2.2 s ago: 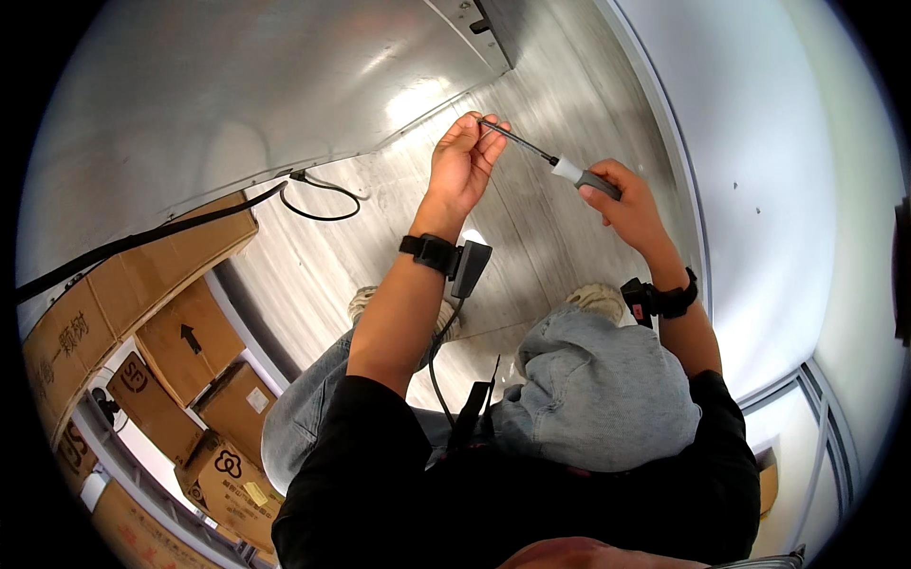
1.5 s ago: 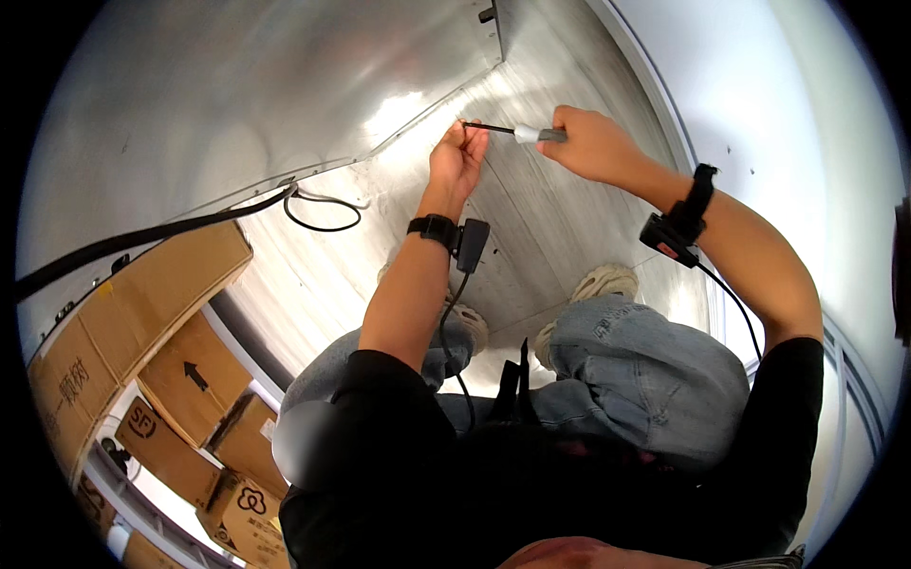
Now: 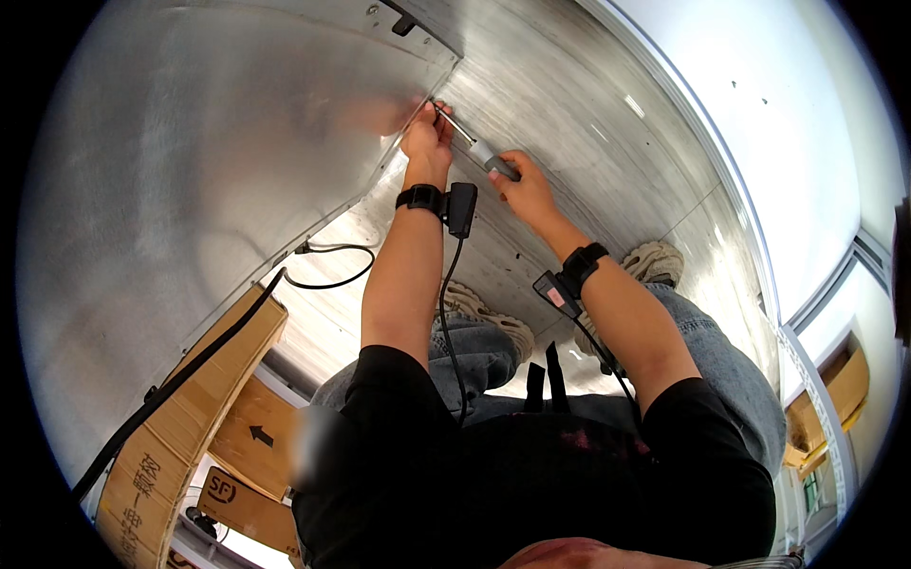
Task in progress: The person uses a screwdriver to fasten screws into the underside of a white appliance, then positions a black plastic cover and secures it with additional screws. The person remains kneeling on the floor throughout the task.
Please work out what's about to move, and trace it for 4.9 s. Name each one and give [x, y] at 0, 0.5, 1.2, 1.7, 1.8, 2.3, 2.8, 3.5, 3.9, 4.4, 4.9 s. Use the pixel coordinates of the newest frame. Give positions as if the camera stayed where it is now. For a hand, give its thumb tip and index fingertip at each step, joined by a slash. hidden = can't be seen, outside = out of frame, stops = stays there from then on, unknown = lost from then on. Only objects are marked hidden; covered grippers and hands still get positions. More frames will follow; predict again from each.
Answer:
right hand: [489, 174]/[499, 162] [494, 175]/[508, 162] [512, 164]/[524, 165] [517, 163]/[518, 170] [516, 164]/[518, 172] [513, 160]/[518, 165] [515, 162]/[515, 175] [506, 157]/[508, 172] [498, 165]/[510, 173] [496, 168]/[502, 183] [512, 159]/[502, 188]

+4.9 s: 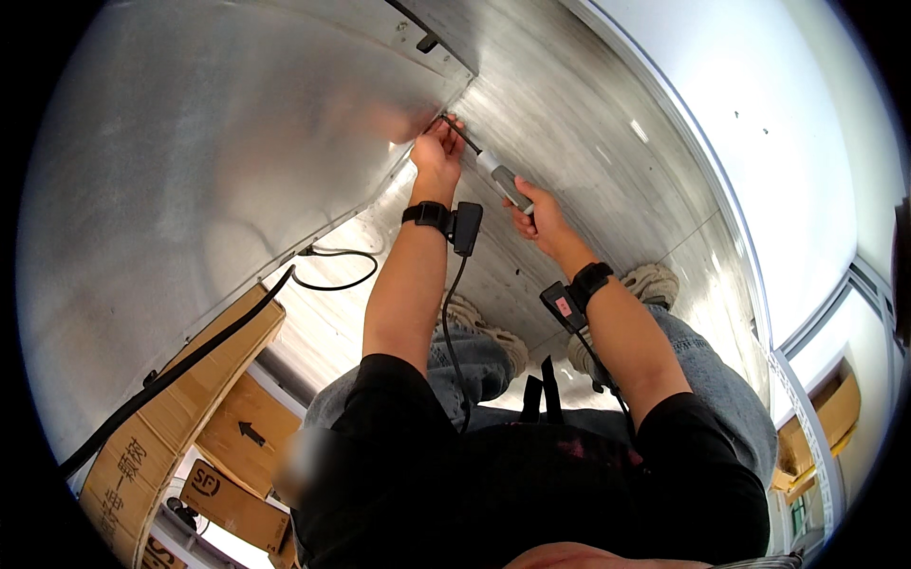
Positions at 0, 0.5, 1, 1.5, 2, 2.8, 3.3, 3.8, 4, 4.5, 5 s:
gray-handled screwdriver: [485, 159] [488, 164] [529, 154] [732, 178] [727, 191] [530, 157] [529, 162] [485, 193] [466, 211] [442, 217] [441, 215]
small silver screw: [736, 114] [736, 114] [736, 114] [732, 112] [728, 110] [463, 88] [461, 103] [428, 156] [414, 176] [397, 172] [398, 170]
left hand: [443, 126]/[448, 114] [451, 128]/[446, 117] [489, 103]/[481, 92] [724, 110]/[730, 96] [724, 104]/[723, 98] [451, 82]/[464, 84] [449, 97]/[460, 96] [422, 153]/[431, 152] [409, 171]/[419, 171] [394, 175]/[401, 171] [397, 173]/[401, 169]
right hand: [519, 176]/[507, 205] [523, 183]/[512, 212] [549, 178]/[549, 182] [725, 206]/[716, 204] [721, 219]/[714, 217] [551, 181]/[553, 179] [551, 184]/[554, 183] [505, 215]/[519, 200] [485, 235]/[499, 215] [456, 243]/[471, 230] [454, 242]/[468, 231]

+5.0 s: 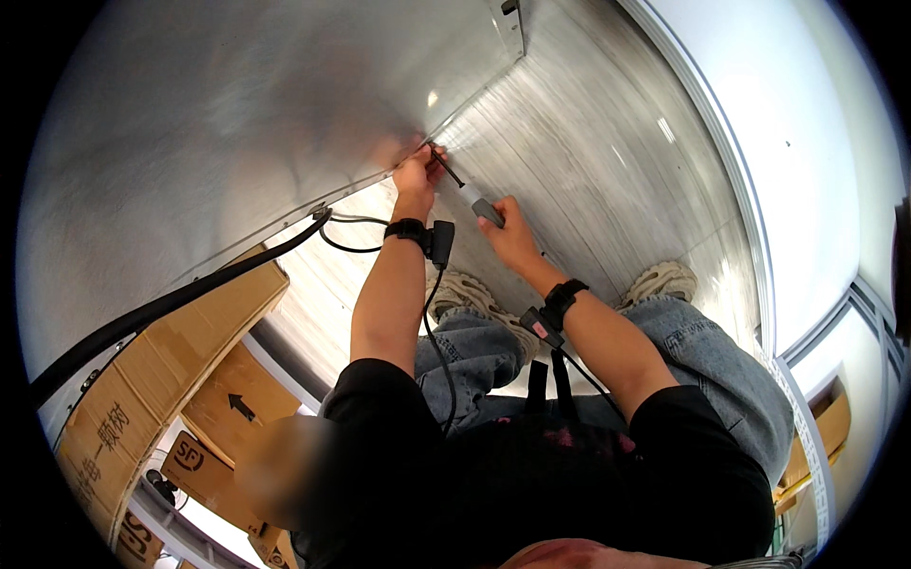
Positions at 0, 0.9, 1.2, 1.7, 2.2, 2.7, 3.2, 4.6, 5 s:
right hand: [480, 220]/[493, 211] [481, 218]/[494, 208] [479, 220]/[493, 207] [487, 216]/[501, 208] [494, 209]/[496, 214] [493, 209]/[498, 212] [500, 204]/[499, 212] [502, 199]/[493, 217] [489, 208]/[493, 214]

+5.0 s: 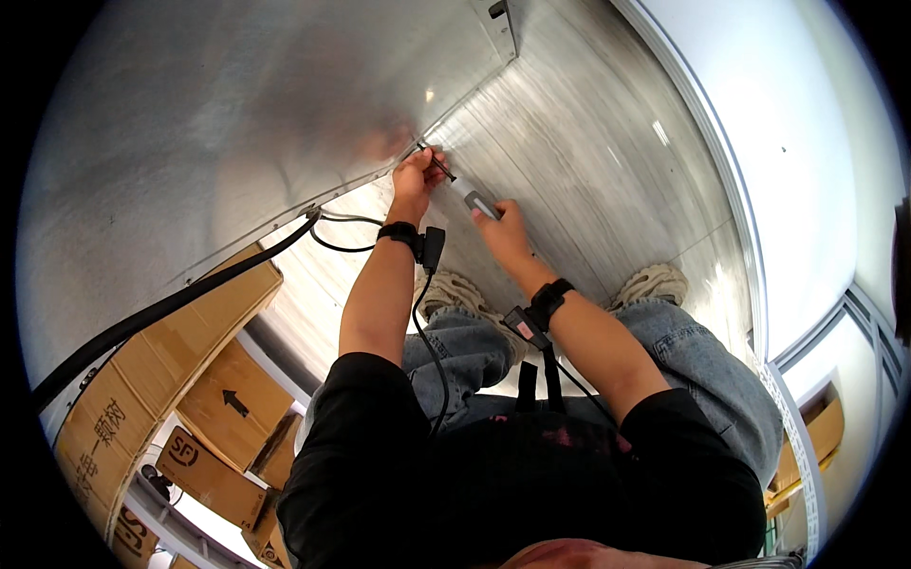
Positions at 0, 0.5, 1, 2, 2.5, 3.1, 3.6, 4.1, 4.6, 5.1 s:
gray-handled screwdriver: [460, 185] [461, 185] [477, 179] [516, 144] [517, 144] [514, 142] [516, 140] [527, 149] [572, 90] [750, 7]
left hand: [427, 149]/[435, 148] [426, 148]/[433, 146] [446, 142]/[448, 139] [487, 105]/[481, 100] [487, 104]/[481, 100] [488, 99]/[492, 99] [487, 99]/[487, 96] [499, 96]/[498, 96] [581, 43]/[585, 36] [785, 28]/outside
right hand: [480, 209]/[484, 214] [487, 194]/[487, 206] [497, 197]/[501, 204] [530, 170]/[540, 163] [532, 169]/[542, 164] [547, 158]/[536, 175] [550, 155]/[536, 171] [541, 170]/[540, 182] [551, 112]/[544, 110] [689, 59]/[666, 20]

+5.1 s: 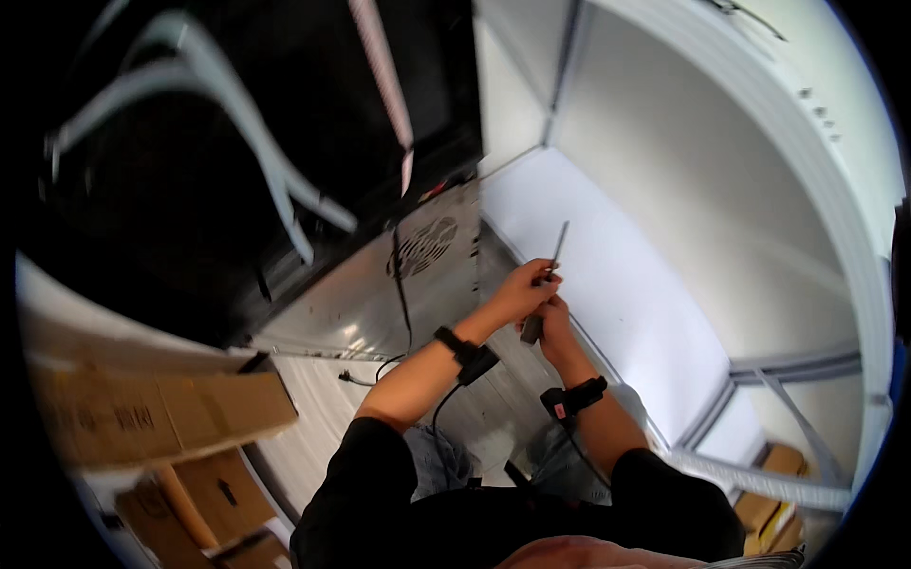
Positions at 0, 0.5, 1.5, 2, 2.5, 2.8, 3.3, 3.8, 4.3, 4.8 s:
gray-handled screwdriver: [547, 284] [700, 352] [730, 23] outside hidden outside outside outside [564, 6] [566, 7]
black plastic cover: hidden outside outside outside hidden hidden [192, 68] [218, 72] [204, 67] [208, 69]
left hand: [555, 286]/[555, 265] [596, 335]/[610, 301] [599, 40]/[546, 16] outside unknown
right hand: [528, 304]/[526, 296] [660, 392]/[655, 402] [727, 28]/[722, 28] outside unknown

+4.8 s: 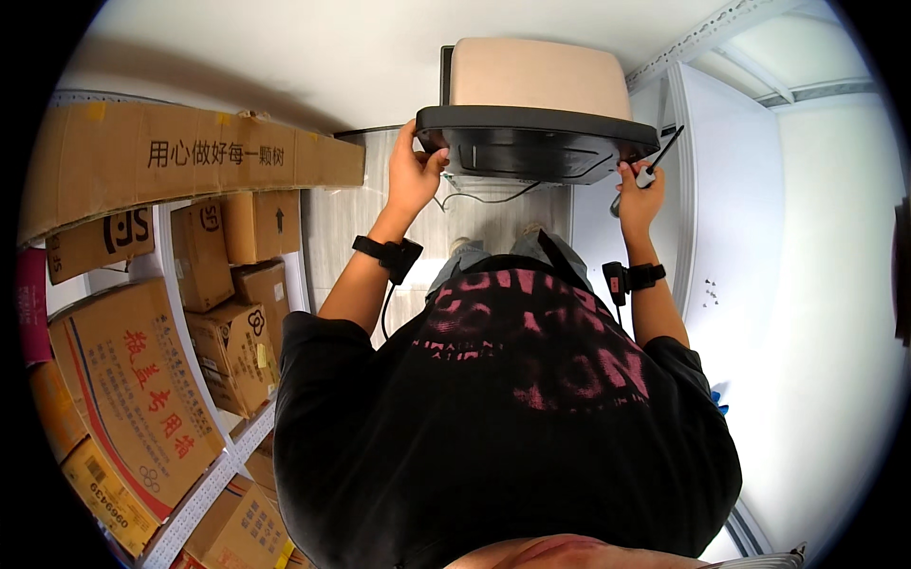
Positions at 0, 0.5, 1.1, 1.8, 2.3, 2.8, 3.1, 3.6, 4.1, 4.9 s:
gray-handled screwdriver: [643, 175] [638, 168] [634, 171] [622, 199] [566, 196] [592, 220] [632, 251] [671, 293] [697, 360] [707, 342]
black plastic cover: [532, 155] [534, 157] [540, 155] [538, 153] [537, 155] [548, 162] [550, 163] [585, 180] [616, 206] [616, 206]
small black screw: [707, 283] [707, 283] [707, 283] [707, 283] [707, 283] [707, 283] [707, 283] [707, 283] [707, 283] [727, 278]
left hand: [442, 151]/[421, 118] [453, 154]/[424, 128] [520, 144]/[540, 109] [521, 140]/[536, 115] [522, 150]/[539, 123] [524, 146]/[542, 115] [523, 148]/[545, 115] [587, 159]/[604, 135] [693, 288]/[703, 285] [724, 262]/[725, 269]
right hand: [620, 165]/[637, 161] [608, 163]/[630, 153] [605, 161]/[628, 155] [604, 190]/[615, 184] [560, 185]/[561, 182] [588, 208]/[586, 208] [623, 256]/[620, 249] [665, 308]/[666, 290] [683, 376]/[691, 365] [693, 369]/[710, 348]

